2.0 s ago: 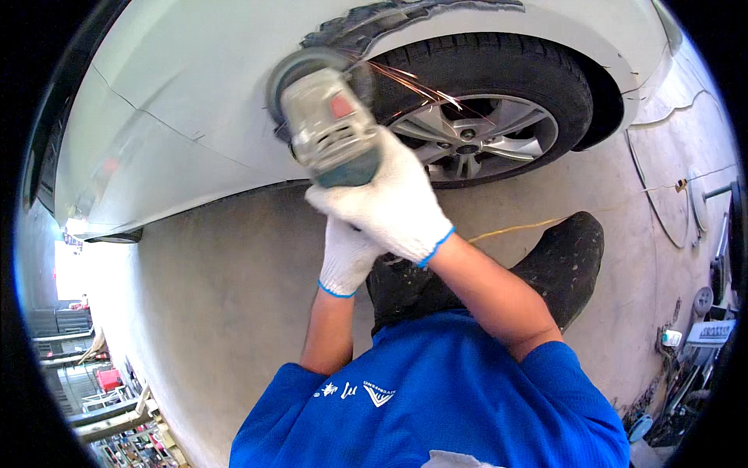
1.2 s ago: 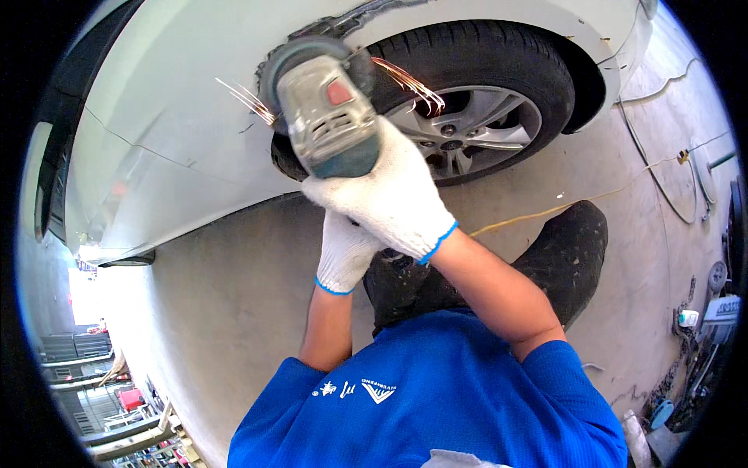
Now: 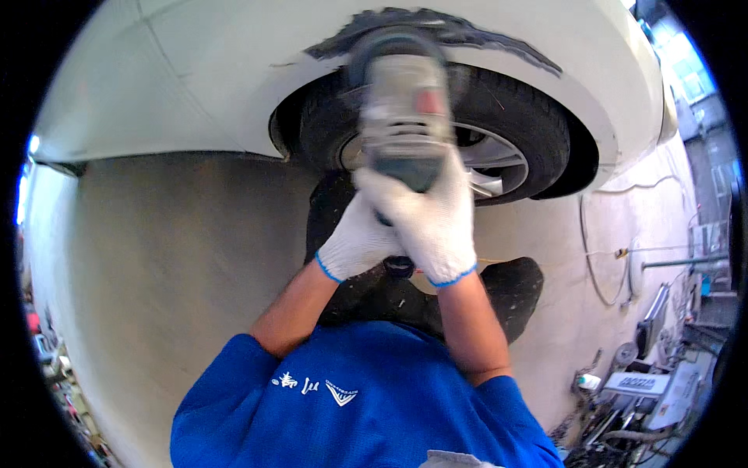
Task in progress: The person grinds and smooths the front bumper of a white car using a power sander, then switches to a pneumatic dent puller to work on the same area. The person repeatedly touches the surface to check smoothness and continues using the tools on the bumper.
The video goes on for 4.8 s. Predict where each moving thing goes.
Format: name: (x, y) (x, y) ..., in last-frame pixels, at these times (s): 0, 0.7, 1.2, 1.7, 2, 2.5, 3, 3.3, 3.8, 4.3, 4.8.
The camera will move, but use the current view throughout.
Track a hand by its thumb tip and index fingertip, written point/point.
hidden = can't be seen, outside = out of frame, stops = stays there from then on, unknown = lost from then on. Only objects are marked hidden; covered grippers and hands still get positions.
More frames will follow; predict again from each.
teal and silver angle grinder: (406, 131) (506, 267) (512, 262) (508, 267) (506, 267) (498, 268) (498, 272) (502, 275) (490, 276) (486, 271) (485, 260)
left hand: (426, 241)/(415, 178) (446, 325)/(457, 281) (441, 315)/(450, 275) (356, 102)/(304, 42) (359, 53)/(288, 8) (356, 97)/(312, 47) (313, 100)/(302, 64) (312, 53)/(362, 11) (226, 91)/(251, 57) (224, 116)/(240, 83) (255, 73)/(284, 41)
right hand: (364, 180)/(398, 138) (494, 265)/(503, 251) (500, 258)/(509, 247) (508, 262)/(512, 252) (504, 263)/(509, 254) (497, 261)/(505, 250) (498, 265)/(501, 254) (502, 268)/(505, 258) (490, 265)/(495, 254) (481, 259)/(488, 250) (480, 253)/(488, 242)

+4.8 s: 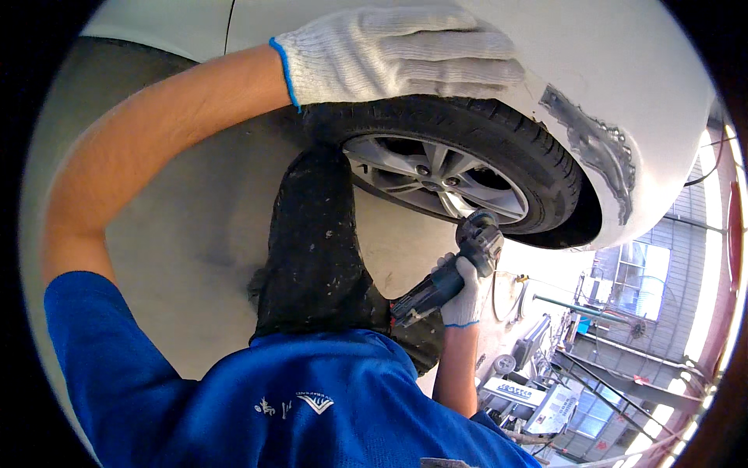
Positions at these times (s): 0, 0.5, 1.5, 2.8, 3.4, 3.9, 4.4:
teal and silver angle grinder: (458, 267) (456, 273) (447, 262) (443, 265) (431, 261) (431, 274) (420, 279)
left hand: (418, 58)/(479, 72) (347, 63)/(392, 62) (342, 72)/(384, 43) (478, 82)/(557, 87) (339, 75)/(381, 21) (461, 68)/outside (429, 145)/(401, 83)
right hand: (459, 261)/(460, 253) (456, 268)/(457, 259) (445, 255)/(444, 249) (439, 262)/(439, 258) (429, 257)/(427, 251) (436, 265)/(434, 259) (433, 269)/(426, 265)

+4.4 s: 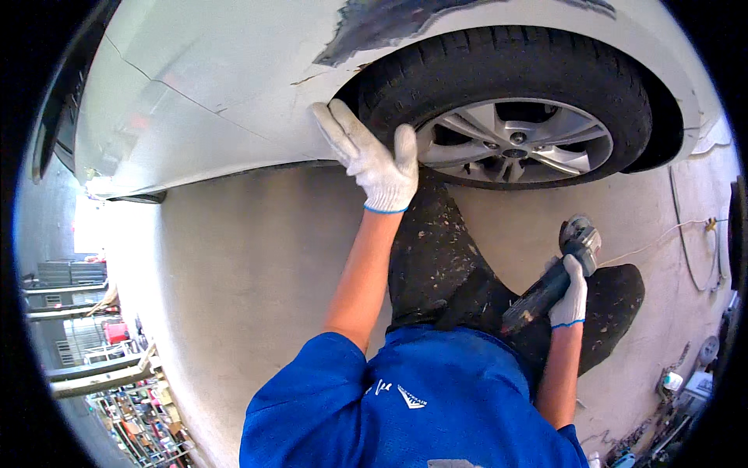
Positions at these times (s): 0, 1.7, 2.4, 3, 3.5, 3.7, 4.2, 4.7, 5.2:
teal and silver angle grinder: (559, 274) (516, 252) (516, 243) (517, 240) (515, 242) (515, 243) (517, 243) (524, 240) (527, 238)
right hand: (570, 256)/(565, 254) (521, 228)/(517, 236) (519, 221)/(521, 228) (517, 223)/(522, 226) (516, 224)/(523, 228) (515, 226)/(522, 232) (513, 229)/(521, 231) (514, 233)/(513, 242) (560, 219)/(558, 213)

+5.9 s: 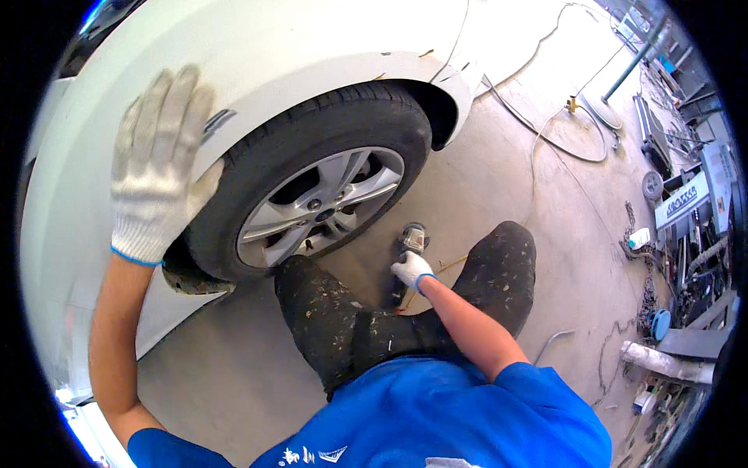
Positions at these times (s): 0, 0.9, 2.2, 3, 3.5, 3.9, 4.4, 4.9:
left hand: (214, 161)/(215, 91) (183, 183)/(193, 132) (365, 76)/(429, 47) (316, 99)/(381, 68) (315, 91)/(388, 73) (351, 78)/(423, 53) (372, 69)/(431, 49) (353, 71)/(424, 49)

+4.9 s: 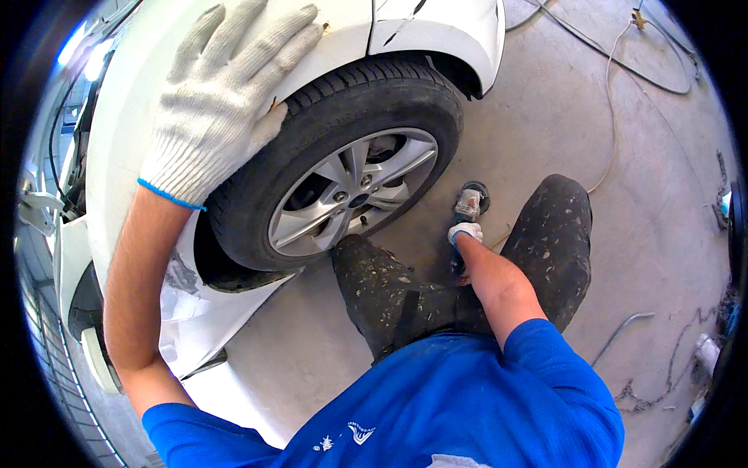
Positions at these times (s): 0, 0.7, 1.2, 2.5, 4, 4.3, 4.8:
teal and silver angle grinder: (466, 223) (467, 222) (465, 223) (470, 196) (462, 97) (459, 98) (460, 104)
left hand: (262, 101)/(318, 31) (276, 98)/(348, 25) (264, 118)/(319, 31) (362, 252)/(360, 217) (532, 204)/(499, 143) (534, 208)/(498, 140) (534, 216)/(502, 148)
right hand: (457, 230)/(475, 229) (465, 229)/(477, 229) (463, 230)/(476, 230) (464, 189)/(467, 187) (434, 135)/(443, 104) (430, 133)/(441, 102) (430, 141)/(441, 107)

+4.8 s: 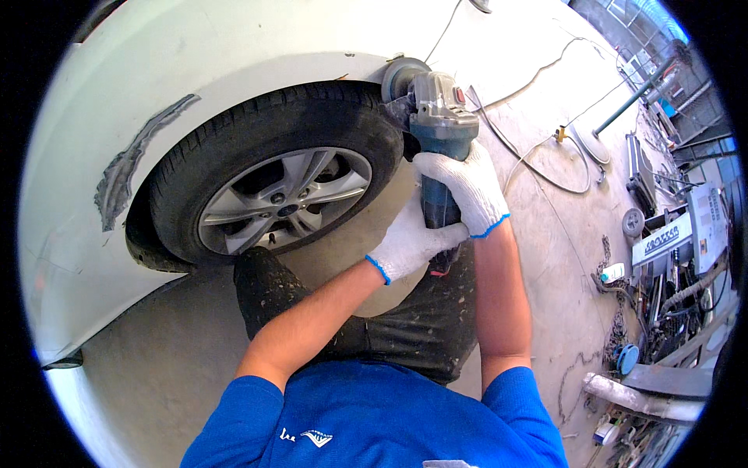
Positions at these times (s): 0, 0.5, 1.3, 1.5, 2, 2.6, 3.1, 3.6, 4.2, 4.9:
left hand: (467, 229)/(443, 187) (469, 227)/(445, 187) (465, 226)/(440, 188) (463, 228)/(442, 193) (463, 221)/(444, 194) (460, 224)/(441, 195) (458, 223)/(440, 194) (452, 225)/(435, 195) stops

